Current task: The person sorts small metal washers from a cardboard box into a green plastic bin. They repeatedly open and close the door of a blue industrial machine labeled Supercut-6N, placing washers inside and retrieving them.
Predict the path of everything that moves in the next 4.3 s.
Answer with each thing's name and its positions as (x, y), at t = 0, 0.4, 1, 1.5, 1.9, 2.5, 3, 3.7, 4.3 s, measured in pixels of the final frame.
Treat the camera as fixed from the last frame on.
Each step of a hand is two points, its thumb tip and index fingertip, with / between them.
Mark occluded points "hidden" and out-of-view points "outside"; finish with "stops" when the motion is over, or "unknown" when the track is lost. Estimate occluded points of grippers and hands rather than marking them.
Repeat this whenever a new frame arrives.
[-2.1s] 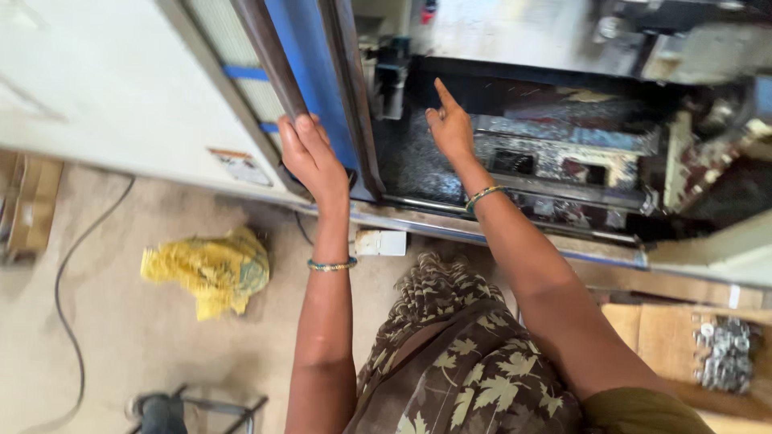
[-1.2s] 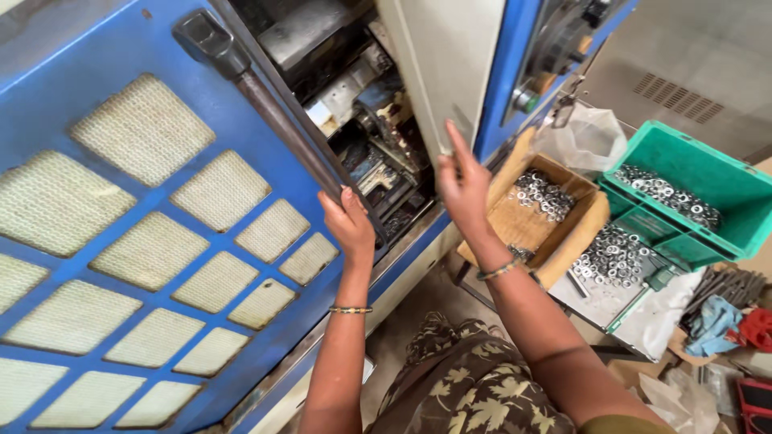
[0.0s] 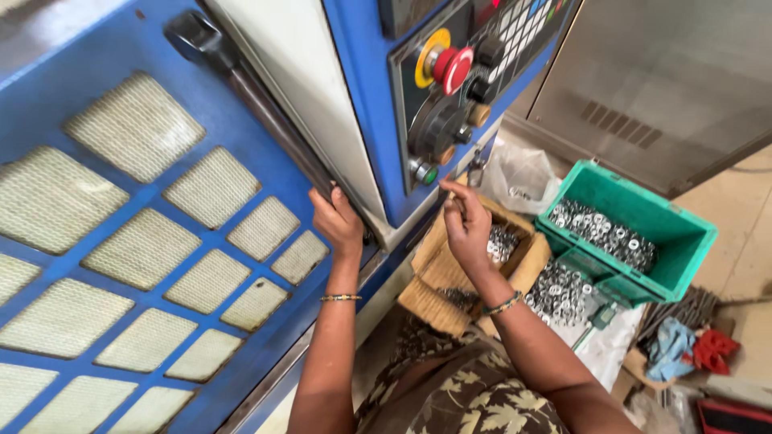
left hand: (334, 186)/(328, 183) (364, 193)/(330, 180) (459, 268)/(464, 258) (453, 265)/(454, 266) (453, 265)/(453, 267) (449, 255)/(453, 265) (449, 254)/(454, 265) (445, 263)/(452, 270) (446, 266)/(446, 272)
right hand: (449, 204)/(445, 186) (465, 242)/(458, 238) (458, 268)/(459, 256) (451, 270)/(455, 261) (448, 272)/(453, 265) (448, 266)/(455, 258) (451, 265)/(454, 264) (452, 273)/(456, 268) (570, 207)/(586, 202)

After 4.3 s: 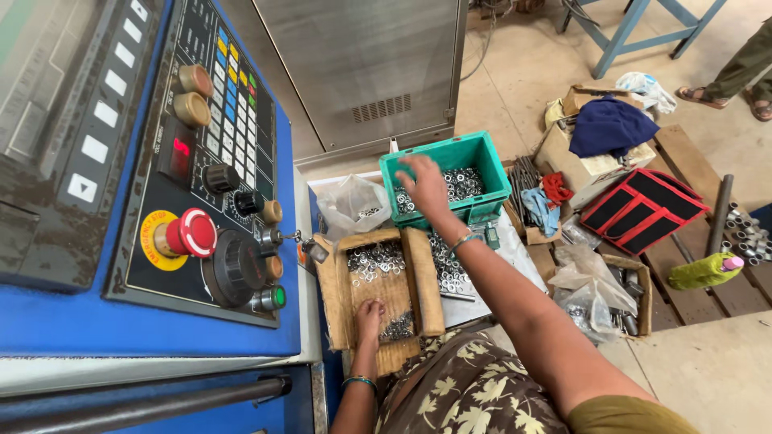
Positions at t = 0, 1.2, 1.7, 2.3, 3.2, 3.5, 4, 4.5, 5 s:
left hand: (378, 292)/(383, 296) (397, 325)/(392, 318) (400, 330)/(393, 329) (388, 326)/(389, 323) (398, 327)/(394, 326) (394, 325)/(394, 322) (389, 316)/(391, 310) (385, 303)/(385, 300) (386, 296)/(385, 303)
right hand: (398, 176)/(403, 163) (396, 314)/(396, 311) (404, 322)/(402, 317) (408, 327)/(406, 324) (406, 332)/(406, 327) (408, 328)/(407, 326) (391, 326)/(391, 319) (382, 302)/(380, 296) (383, 308)/(376, 299)

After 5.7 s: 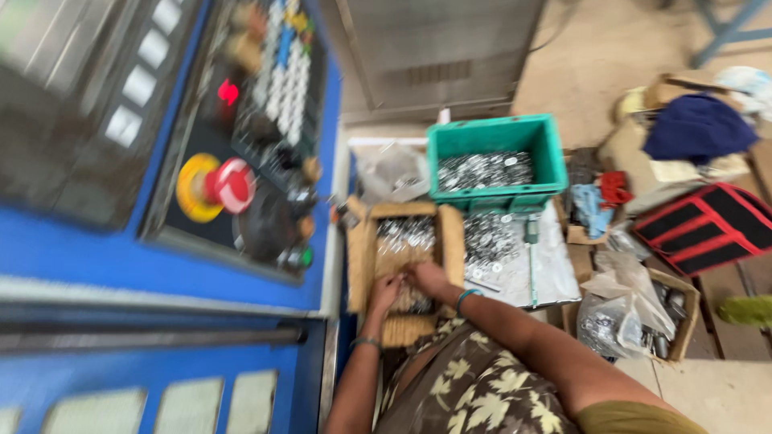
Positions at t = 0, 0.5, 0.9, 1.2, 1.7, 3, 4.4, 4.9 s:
small metal washer: (402, 275) (400, 200) (391, 180) hidden hidden hidden hidden hidden
left hand: (405, 269)/(407, 279) (398, 274)/(394, 272) (391, 275)/(387, 267) (391, 281)/(393, 278) (393, 280)/(395, 279) (398, 284)/(401, 283) (395, 274)/(397, 272) (393, 269)/(395, 272)
right hand: (405, 277)/(401, 270) (402, 201)/(398, 196) (387, 180)/(388, 180) (411, 261)/(413, 253) (420, 267)/(422, 267) (410, 248)/(403, 245) (392, 273)/(392, 268) (389, 279)/(386, 272)

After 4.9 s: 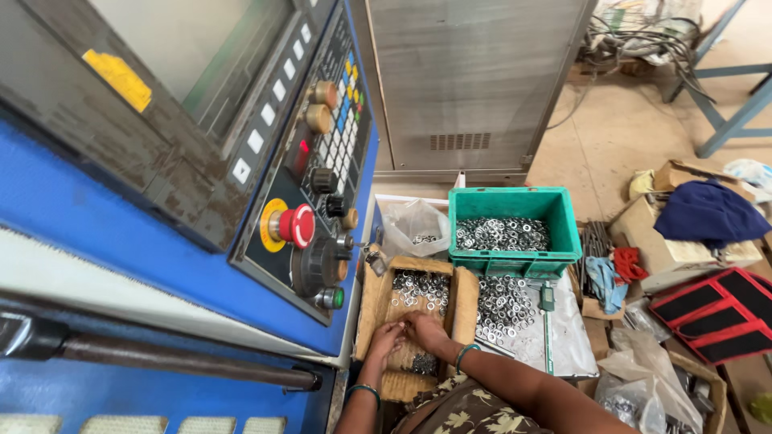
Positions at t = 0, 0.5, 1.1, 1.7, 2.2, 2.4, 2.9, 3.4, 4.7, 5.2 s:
left hand: (407, 318)/(408, 321) (406, 332)/(402, 334) (414, 363)/(410, 354) (414, 356)/(410, 352) (405, 362)/(399, 359) (415, 364)/(407, 357) (417, 364)/(413, 356) (412, 345)/(407, 347) (378, 330)/(381, 313) (389, 336)/(395, 330)
right hand: (402, 327)/(399, 320) (407, 341)/(397, 331) (411, 365)/(413, 353) (414, 366)/(417, 358) (412, 369)/(417, 356) (415, 371)/(417, 357) (421, 368)/(423, 355) (423, 355)/(423, 350) (429, 295)/(430, 296) (426, 294)/(428, 292)

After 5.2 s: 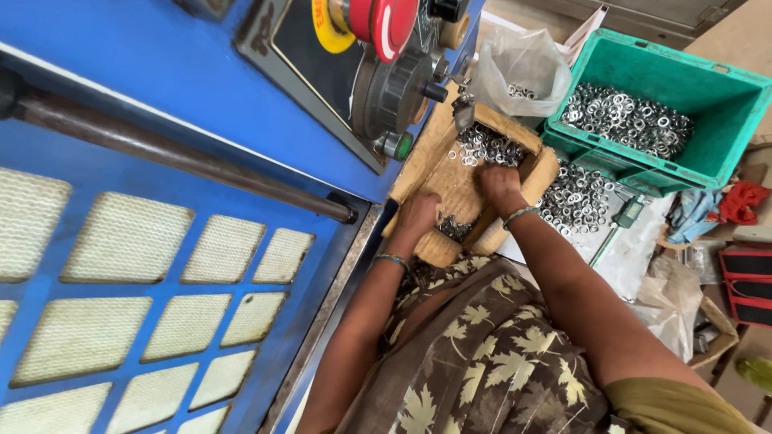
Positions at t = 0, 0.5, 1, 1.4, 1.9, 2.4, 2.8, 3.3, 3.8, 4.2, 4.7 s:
left hand: (429, 205)/(438, 201) (455, 211)/(459, 210) (441, 202)/(446, 198) (438, 208)/(444, 206) (448, 220)/(450, 209) (455, 203)/(454, 204) (451, 203)/(454, 205) (448, 207)/(452, 204) (448, 205)/(449, 205) (454, 206)/(455, 209) (447, 204)/(451, 207)
right hand: (484, 180)/(486, 178) (474, 189)/(473, 182) (471, 191)/(469, 184) (464, 195)/(461, 189) (448, 219)/(444, 214) (447, 213)/(450, 202) stops

